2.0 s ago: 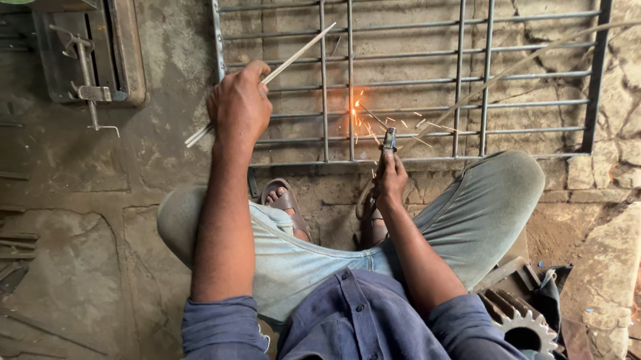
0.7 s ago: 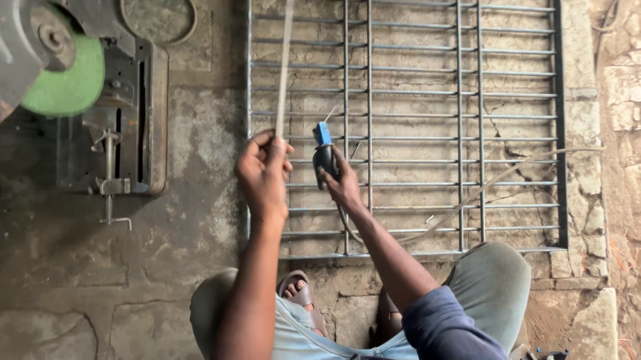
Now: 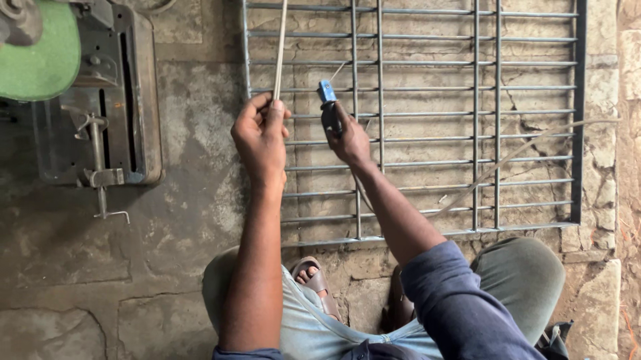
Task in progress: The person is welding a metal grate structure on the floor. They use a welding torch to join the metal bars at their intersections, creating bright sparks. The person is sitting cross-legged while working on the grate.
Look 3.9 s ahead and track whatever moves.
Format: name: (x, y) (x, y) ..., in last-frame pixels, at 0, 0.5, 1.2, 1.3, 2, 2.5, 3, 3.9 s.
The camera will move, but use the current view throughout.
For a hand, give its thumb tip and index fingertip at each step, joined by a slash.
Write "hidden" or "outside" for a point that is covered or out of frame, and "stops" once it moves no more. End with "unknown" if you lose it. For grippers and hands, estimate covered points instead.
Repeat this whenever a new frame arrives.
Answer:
blue and black welding electrode holder: (330, 108) (333, 101) (332, 160) stops
right hand: (327, 130)/(337, 96) (330, 122)/(340, 88) (330, 182)/(341, 152) (330, 181)/(341, 150) (336, 174)/(335, 147) (330, 173)/(342, 146) stops

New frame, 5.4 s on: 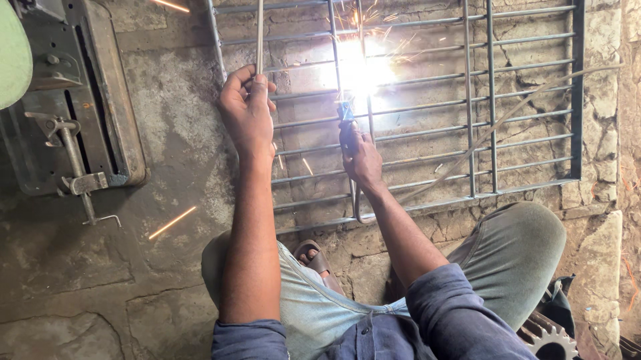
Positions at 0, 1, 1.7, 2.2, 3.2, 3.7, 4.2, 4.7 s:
blue and black welding electrode holder: (348, 128) (351, 128) (349, 126) (350, 126) (348, 134) (328, 202) (331, 203) (340, 181)
bunch of thin welding rods: (259, 66) (260, 64) (259, 67) (261, 67) (260, 61) (286, 85) (267, 81) (130, 205)
left hand: (261, 78)/(262, 71) (262, 73)/(263, 67) (261, 75)/(264, 69) (264, 75)/(263, 68) (262, 71)/(264, 66) (288, 87)/(286, 80) (262, 86)/(258, 86) (154, 220)/(167, 230)
right hand: (346, 145)/(349, 123) (353, 153)/(357, 122) (352, 152)/(356, 120) (354, 148)/(350, 122) (353, 160)/(357, 127) (329, 227)/(339, 197) (331, 223)/(335, 194) (324, 198)/(322, 166)

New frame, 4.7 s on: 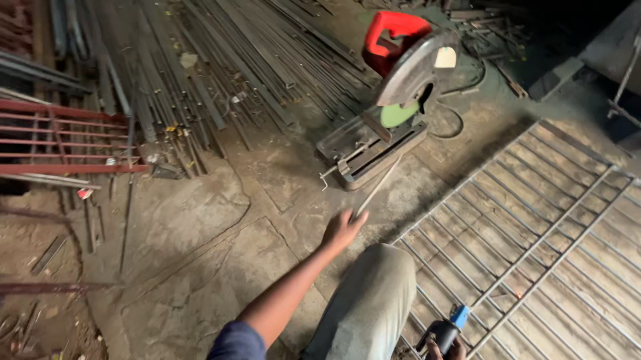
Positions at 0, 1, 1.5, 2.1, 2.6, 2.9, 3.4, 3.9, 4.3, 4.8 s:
blue and black welding electrode holder: (446, 331) (460, 326) (462, 330) (467, 333) (472, 337) (471, 334) (459, 331) (434, 311) (406, 313) hidden
bunch of thin welding rods: (369, 198) hidden hidden (334, 305) hidden hidden hidden (313, 262) (372, 222) (435, 258)
left hand: (368, 213)/(356, 223) (345, 316)/(345, 318) (335, 332)/(336, 332) (340, 310)/(336, 325) (361, 303)/(373, 324) (352, 316)/(363, 333) (340, 314)/(348, 326) (308, 268)/(312, 280) (368, 225)/(367, 226) (429, 255)/(426, 259)
right hand: (425, 325)/(444, 309) (440, 323)/(465, 318) (444, 330)/(463, 325) (449, 334)/(466, 327) (454, 336)/(472, 330) (454, 334)/(472, 329) (446, 325)/(461, 322) (416, 310)/(441, 301) (393, 304)/(409, 291) (408, 298)/(427, 289)

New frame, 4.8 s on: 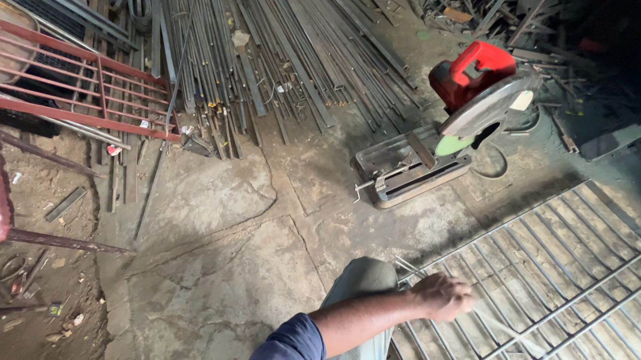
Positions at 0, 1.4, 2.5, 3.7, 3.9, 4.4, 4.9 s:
left hand: (462, 303)/(458, 306) (463, 311)/(469, 309) (467, 316)/(469, 318) (468, 313)/(475, 316) stops
right hand: (426, 339)/(446, 334) outside outside outside outside outside outside

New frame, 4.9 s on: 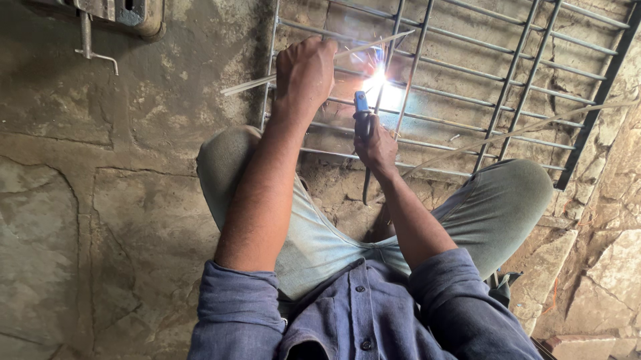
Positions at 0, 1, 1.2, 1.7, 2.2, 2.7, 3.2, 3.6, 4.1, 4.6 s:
blue and black welding electrode holder: (362, 117) (392, 118) (398, 119) (406, 122) (408, 125) (424, 129) (530, 103) outside (536, 291) (521, 268)
bunch of thin welding rods: (320, 61) (325, 66) (326, 68) (329, 70) (331, 73) (332, 74) (331, 78) (332, 83) (351, 99) (286, 107)
left hand: (324, 49)/(329, 48) (327, 58)/(333, 60) (327, 61)/(333, 65) (330, 68)/(339, 62) (334, 68)/(345, 63) (336, 70)/(345, 68) (346, 76)/(348, 66) (347, 84)/(345, 68) (360, 97)/(354, 94) (296, 112)/(293, 102)
right hand: (355, 130)/(365, 111) (376, 134)/(394, 110) (383, 129)/(397, 108) (392, 122)/(393, 112) (399, 133)/(396, 120) (404, 136)/(402, 120) (468, 113)/(491, 87) outside (478, 271)/(500, 266) (471, 246)/(489, 247)

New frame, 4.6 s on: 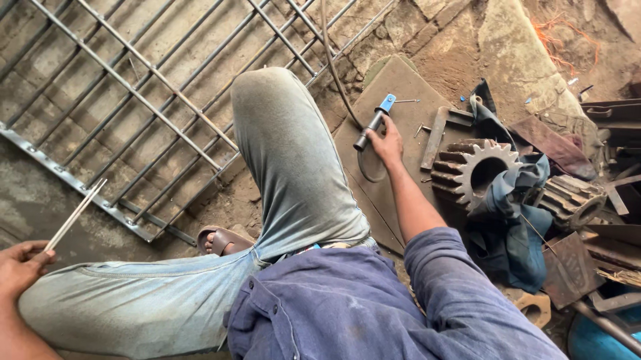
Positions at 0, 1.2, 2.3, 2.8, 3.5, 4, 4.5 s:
blue and black welding electrode holder: (376, 121) (356, 110) stops
bunch of thin welding rods: (58, 237) (33, 255) (26, 256) (38, 206) (31, 197) (34, 195) (40, 209)
flat steel bar tool: (435, 138) (425, 130) outside (175, 112) (165, 87) (178, 97) outside
left hand: (69, 231)/(65, 224) (49, 242)/(41, 236) (44, 241)/(36, 230) (47, 205)/(40, 194) (43, 190)/(37, 179) (44, 186)/(40, 177) (54, 198)/(49, 188)
right hand: (367, 127)/(385, 108) (403, 141)/(411, 142) outside (194, 122)/(188, 110) (176, 104)/(173, 84) (186, 108)/(187, 95) outside

